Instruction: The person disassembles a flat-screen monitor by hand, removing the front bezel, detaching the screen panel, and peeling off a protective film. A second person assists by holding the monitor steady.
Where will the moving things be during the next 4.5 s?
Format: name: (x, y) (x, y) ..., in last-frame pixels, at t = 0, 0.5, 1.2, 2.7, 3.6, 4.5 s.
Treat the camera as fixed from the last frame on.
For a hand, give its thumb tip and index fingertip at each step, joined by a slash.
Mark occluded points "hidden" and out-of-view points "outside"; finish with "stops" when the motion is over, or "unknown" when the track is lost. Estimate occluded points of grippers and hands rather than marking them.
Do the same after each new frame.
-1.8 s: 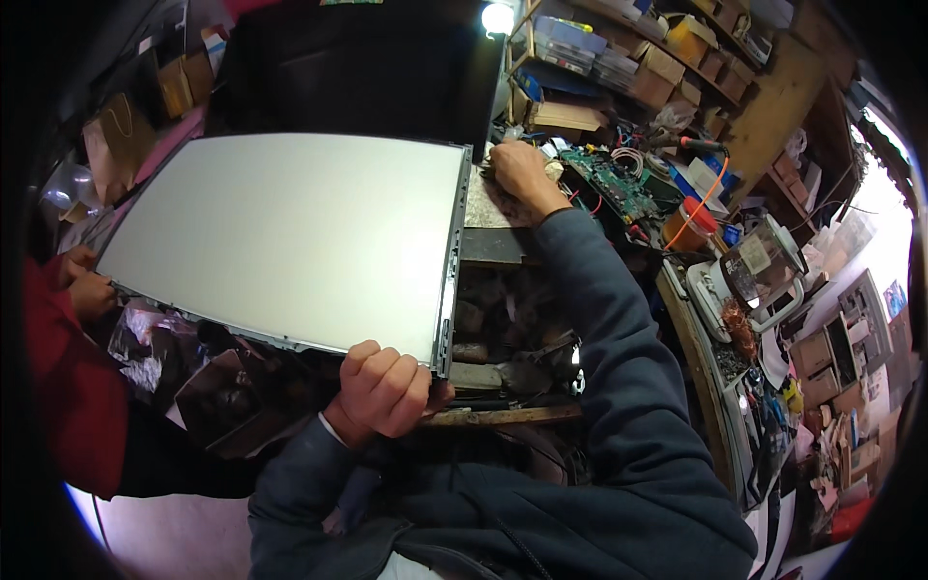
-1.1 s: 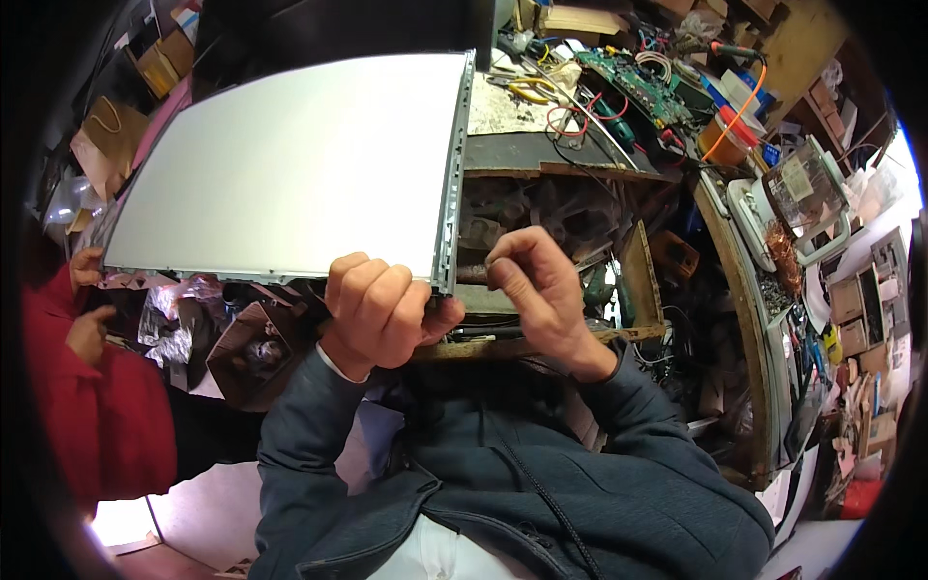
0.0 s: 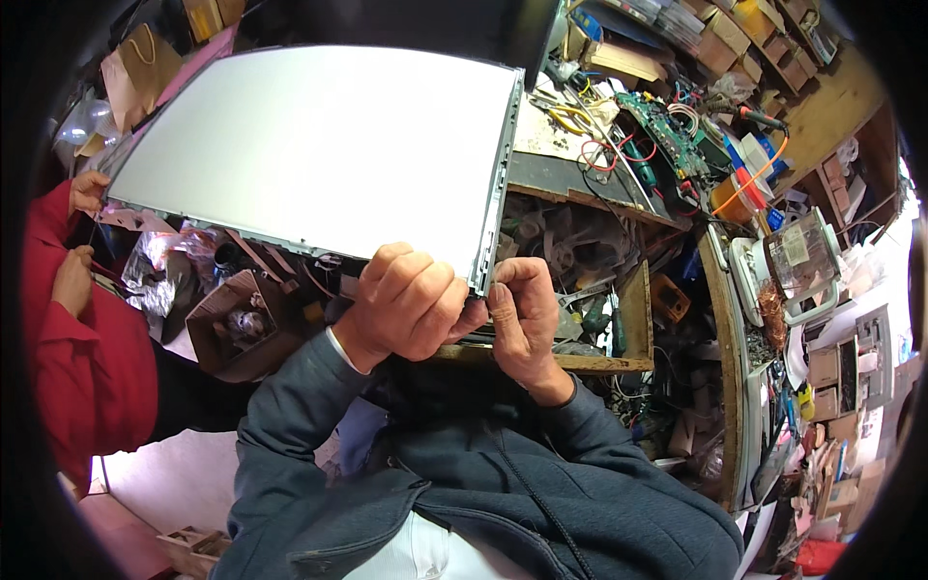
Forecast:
long gray frame strip: (502, 177) (502, 177) (502, 177) (502, 177) (502, 177) (503, 152)
left hand: (481, 297)/(459, 281) (480, 299)/(462, 281) (477, 295)/(460, 278) (481, 303)/(459, 285) (482, 289)/(461, 277) (484, 279)/(478, 255)
right hand: (488, 288)/(495, 277) (485, 288)/(493, 279) (500, 284)/(505, 277) (506, 293)/(504, 276) (527, 230)/(528, 223) (496, 196)/(490, 170)

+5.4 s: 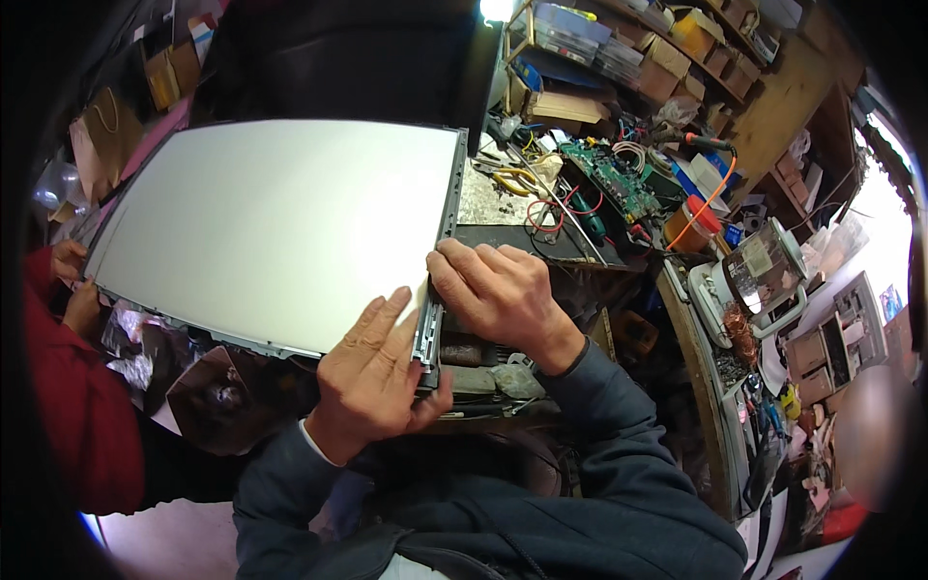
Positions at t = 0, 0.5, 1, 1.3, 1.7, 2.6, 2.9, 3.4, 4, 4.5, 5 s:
long gray frame strip: (448, 229) (450, 232) (452, 210) (432, 200) (435, 200) (428, 217) (428, 226) (422, 223) stops
left hand: (441, 361)/(415, 331) (439, 337)/(437, 317) (422, 312)/(437, 269) (416, 306)/(430, 258) (413, 315)/(440, 276) (413, 348)/(420, 305) (411, 359)/(418, 317) (387, 352)/(400, 305) (352, 340)/(377, 293) (351, 343)/(376, 296) (359, 347)/(396, 310)
right hand: (445, 276)/(439, 256) (447, 275)/(460, 224) (470, 176)/(469, 175) (456, 167)/(450, 164) (456, 163)/(458, 155) (450, 173)/(449, 151) (455, 174)/(458, 158) (458, 174)/(463, 171) (447, 184)/(438, 157) stops

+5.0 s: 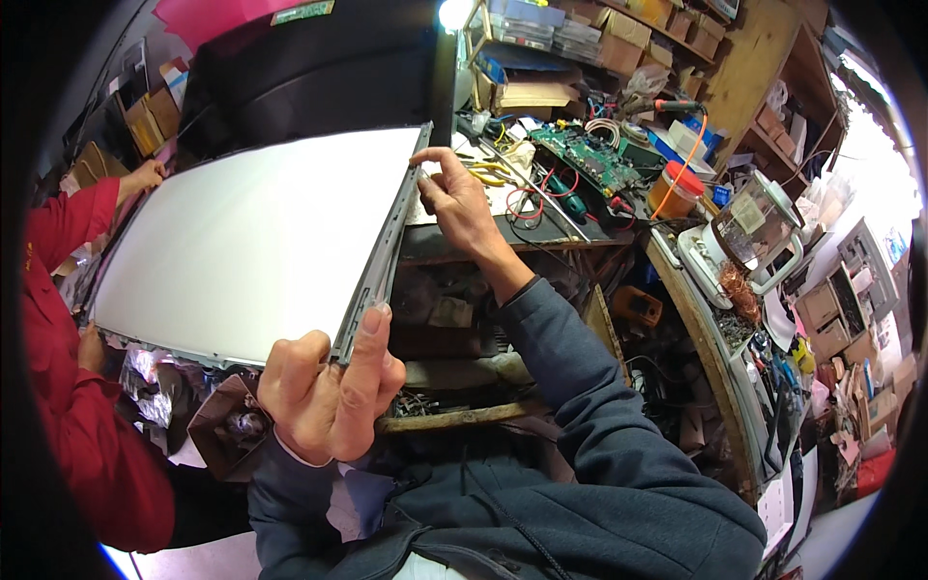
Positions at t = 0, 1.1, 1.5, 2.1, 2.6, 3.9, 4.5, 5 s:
long gray frame strip: (394, 220) (396, 218) (411, 249) (396, 227) (385, 236) (416, 221) (386, 223) (381, 227)
left hand: (347, 344)/(369, 301) (384, 359)/(391, 323) (407, 386)/(404, 348) (376, 363)/(378, 323) (359, 372)/(354, 330) (369, 362)/(378, 344) (323, 382)/(334, 352) (350, 388)/(335, 358)
right hand: (423, 183)/(415, 163) (426, 169)/(418, 150) (441, 189)/(434, 170) (430, 159)/(424, 138) (432, 167)/(420, 150) (451, 149)/(436, 136) (433, 139)/(430, 119) (442, 146)/(430, 130)

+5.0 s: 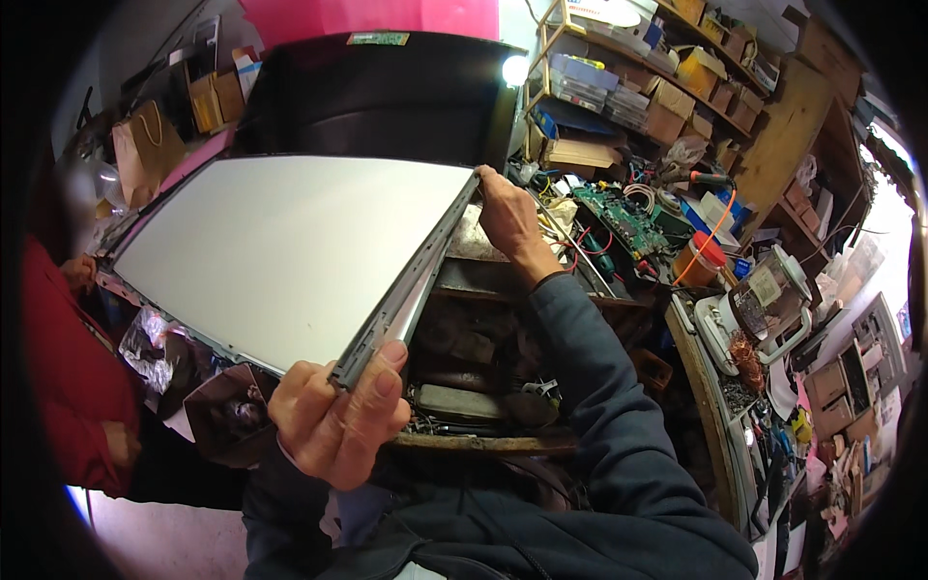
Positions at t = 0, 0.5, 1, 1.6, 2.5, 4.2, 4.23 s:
long gray frame strip: (428, 254) (426, 256) (426, 263) (419, 276) (419, 287) (427, 280) (428, 274)
left hand: (386, 386)/(386, 353) (388, 385)/(391, 363) (359, 397)/(381, 371) (389, 412)/(390, 389) (420, 405)/(425, 395) (350, 381)/(357, 343) (348, 377)/(354, 340)
right hand: (488, 190)/(480, 172) (484, 184)/(478, 172) (481, 181)/(475, 171) (479, 193)/(472, 187) (425, 362)/(380, 310) (425, 302)/(406, 283) (427, 303)/(408, 284)

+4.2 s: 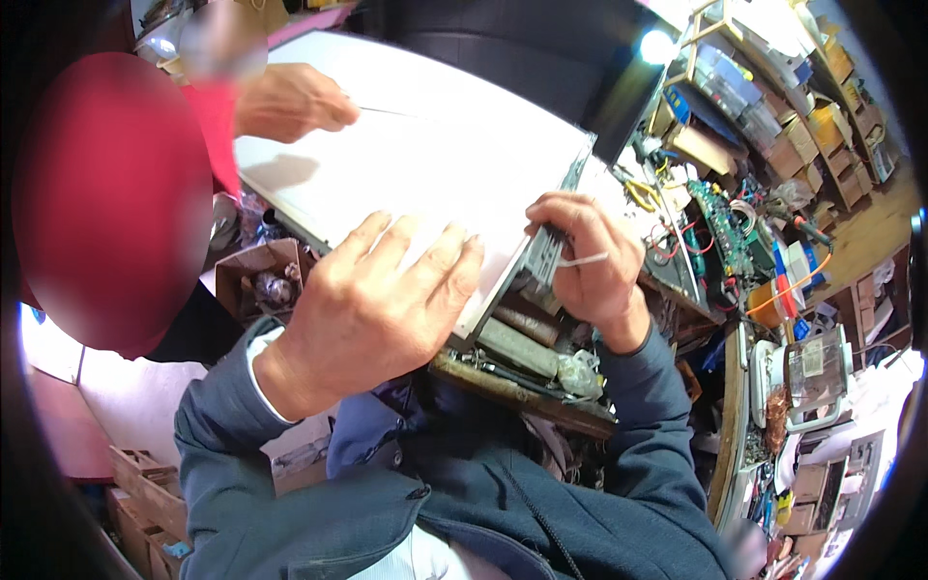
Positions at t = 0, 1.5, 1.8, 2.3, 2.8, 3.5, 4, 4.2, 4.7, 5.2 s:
long gray frame strip: (561, 206) (591, 178) (560, 204) (558, 219) (575, 174) (675, 179) (631, 197) (638, 184) stops
large white diffuser sheet: (399, 167) (399, 167) (399, 167) (399, 167) (399, 167) (399, 167) (399, 167) (399, 167) (410, 126) (409, 118)
left hand: (437, 285)/(461, 247) (425, 268)/(447, 257) (427, 269)/(447, 258) (427, 265)/(445, 256) (428, 265)/(445, 261) (427, 272)/(446, 262) (420, 257)/(441, 244) (417, 255)/(439, 245) (413, 263)/(435, 248) (374, 243)/(406, 221)
right hand: (546, 235)/(538, 208) (537, 193)/(558, 172) (519, 216)/(531, 201) (552, 207)/(557, 197) (567, 164)/(576, 152) (670, 176)/(669, 161) (633, 194)/(625, 179) (548, 226)/(540, 184) (513, 215)/(507, 194) (520, 189)/(516, 175)

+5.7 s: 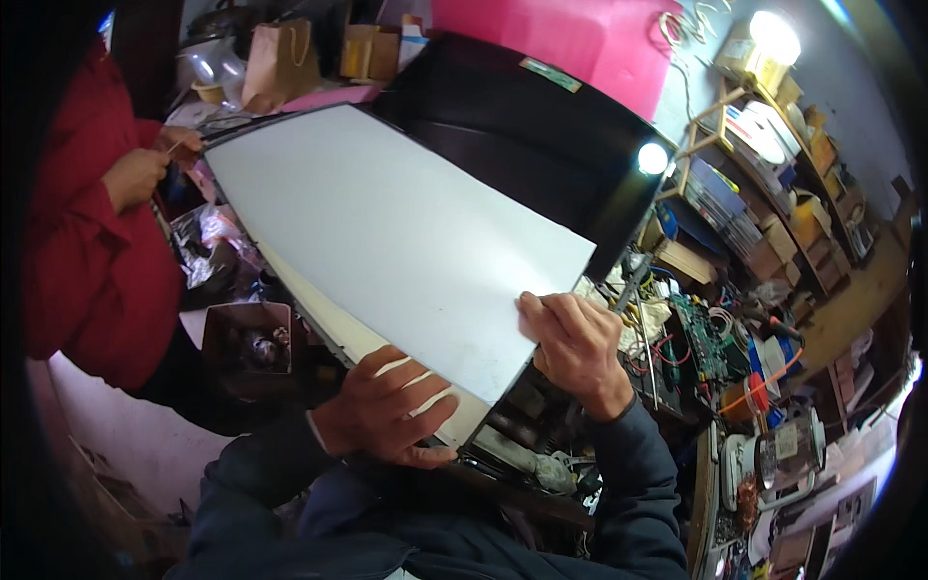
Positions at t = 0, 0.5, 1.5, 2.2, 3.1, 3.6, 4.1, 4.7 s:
large white diffuser sheet: (399, 239) (382, 236) (395, 251) (421, 260) (362, 233) (319, 177) (364, 225) (369, 235)
left hand: (453, 454)/(443, 409) (477, 428)/(484, 403) (477, 434)/(467, 395) (479, 430)/(465, 381) (502, 432)/(504, 387) (504, 401)/(507, 360) (471, 417)/(482, 387) (471, 425)/(476, 394)
right hand: (532, 319)/(525, 298) (536, 323)/(529, 303) (535, 334)/(525, 313) (546, 332)/(557, 323) (539, 319)/(535, 301) (578, 255)/(556, 233) (537, 293)/(528, 273) (516, 307)/(509, 287)

